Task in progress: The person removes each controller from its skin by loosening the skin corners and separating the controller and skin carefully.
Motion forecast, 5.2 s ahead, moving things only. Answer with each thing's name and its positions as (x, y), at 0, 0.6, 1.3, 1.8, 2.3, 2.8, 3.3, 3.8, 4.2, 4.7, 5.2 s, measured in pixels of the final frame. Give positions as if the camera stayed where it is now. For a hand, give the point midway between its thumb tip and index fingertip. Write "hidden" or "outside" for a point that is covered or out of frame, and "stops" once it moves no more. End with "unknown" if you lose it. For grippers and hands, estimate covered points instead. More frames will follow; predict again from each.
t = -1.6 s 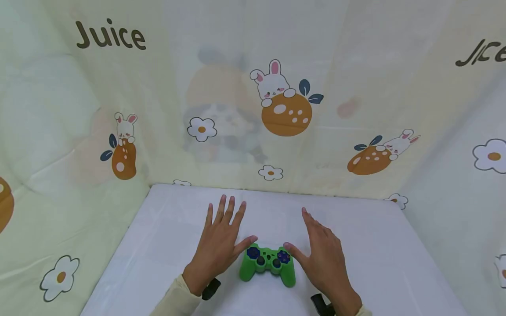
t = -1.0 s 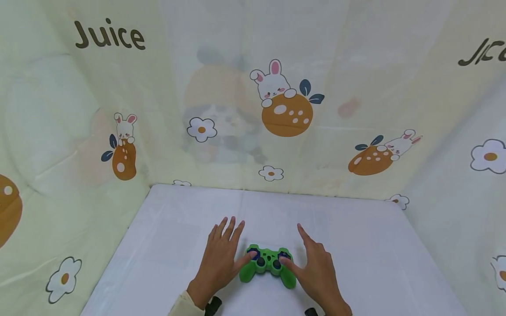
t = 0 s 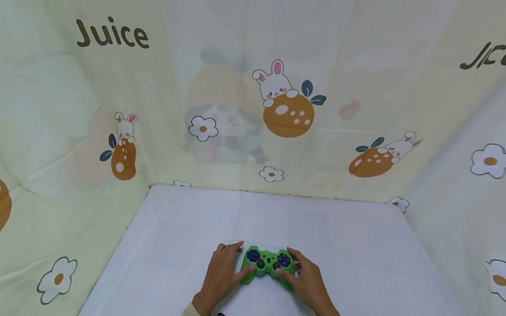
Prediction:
left hand: (258, 250) (259, 255) (258, 253) (258, 253) (260, 251) (260, 249) (260, 251) (261, 256) (260, 260) (260, 264) (267, 264)
right hand: (288, 255) (289, 258) (290, 255) (289, 255) (289, 253) (290, 252) (289, 256) (286, 260) (287, 263) (286, 268) (281, 265)

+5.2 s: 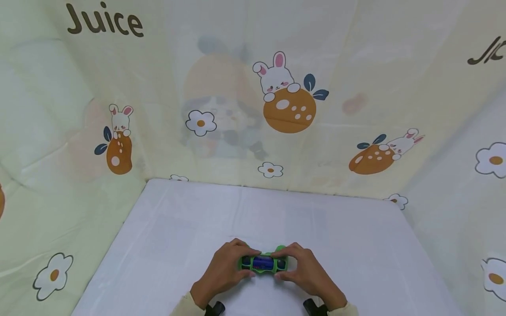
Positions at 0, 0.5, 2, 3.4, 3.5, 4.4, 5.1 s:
right hand: (280, 262) (276, 260) (283, 262) (293, 266) (294, 267) (285, 258) (278, 259)

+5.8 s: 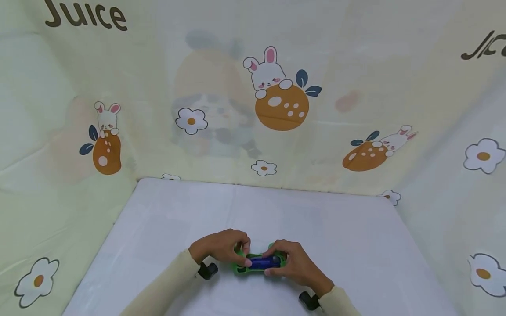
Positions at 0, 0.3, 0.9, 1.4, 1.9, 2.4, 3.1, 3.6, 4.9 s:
blue game controller: (262, 262) (262, 263) (258, 261) (257, 260) (257, 259) (256, 258) (256, 260) (255, 259) (254, 249)
left hand: (256, 256) (256, 256) (250, 255) (244, 261) (243, 265) (245, 265) (244, 267) (245, 263) (243, 239)
right hand: (272, 261) (272, 260) (270, 257) (269, 257) (270, 256) (270, 255) (271, 256) (271, 254) (281, 245)

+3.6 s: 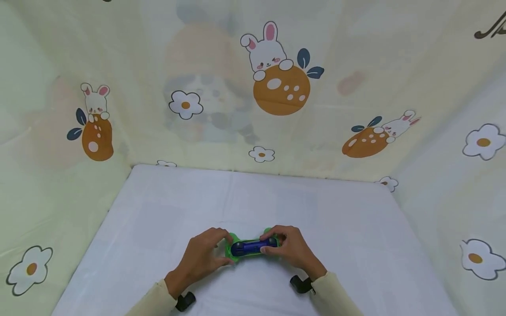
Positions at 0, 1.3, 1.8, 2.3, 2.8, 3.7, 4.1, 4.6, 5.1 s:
blue game controller: (252, 247) (252, 237) (252, 237) (252, 237) (252, 236) (252, 233) stops
left hand: (242, 251) (240, 227) (244, 232) (244, 231) (242, 231) (241, 235) (242, 229) (241, 231) (247, 227)
right hand: (269, 242) (279, 233) (280, 233) (283, 239) (283, 240) (282, 239) (280, 232) (280, 235) (274, 230)

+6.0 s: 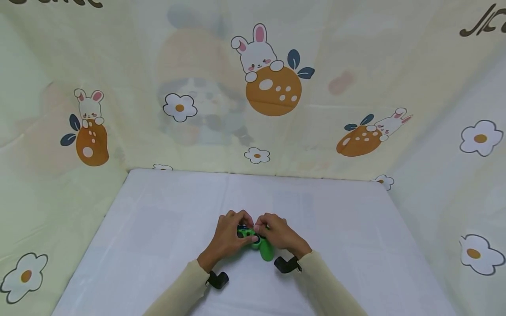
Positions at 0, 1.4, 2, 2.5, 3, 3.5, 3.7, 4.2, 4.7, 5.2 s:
blue game controller: (248, 231) (253, 232) (254, 232) (254, 232) (253, 232) (243, 232) (240, 231) stops
green silicone controller skin: (252, 240) (253, 244) (253, 244) (256, 243) (255, 243) (245, 241) (243, 240) stops
left hand: (263, 229) (262, 230) (261, 230) (259, 230) (258, 230) (246, 231) (244, 231) (246, 231) (244, 231) (240, 230)
right hand: (263, 227) (266, 243) (265, 243) (266, 238) (267, 238) (255, 235) (251, 235) (250, 230) (247, 236) (249, 235)

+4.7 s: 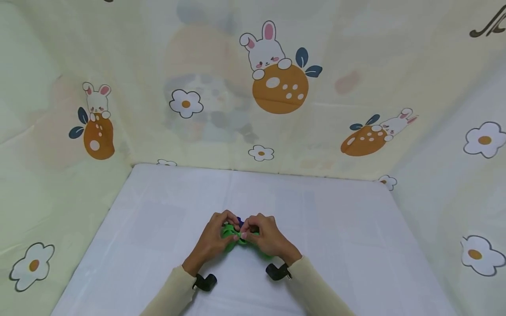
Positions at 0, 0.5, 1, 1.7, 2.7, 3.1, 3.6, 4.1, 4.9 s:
blue game controller: (241, 224) (244, 225) (250, 228) (250, 229) (250, 228) stops
left hand: (247, 228) (243, 227) (241, 229) (241, 229) (240, 237) stops
right hand: (250, 233) (252, 232) (275, 230) (278, 242) (278, 244) (278, 246) (279, 247) (280, 244) (280, 242)

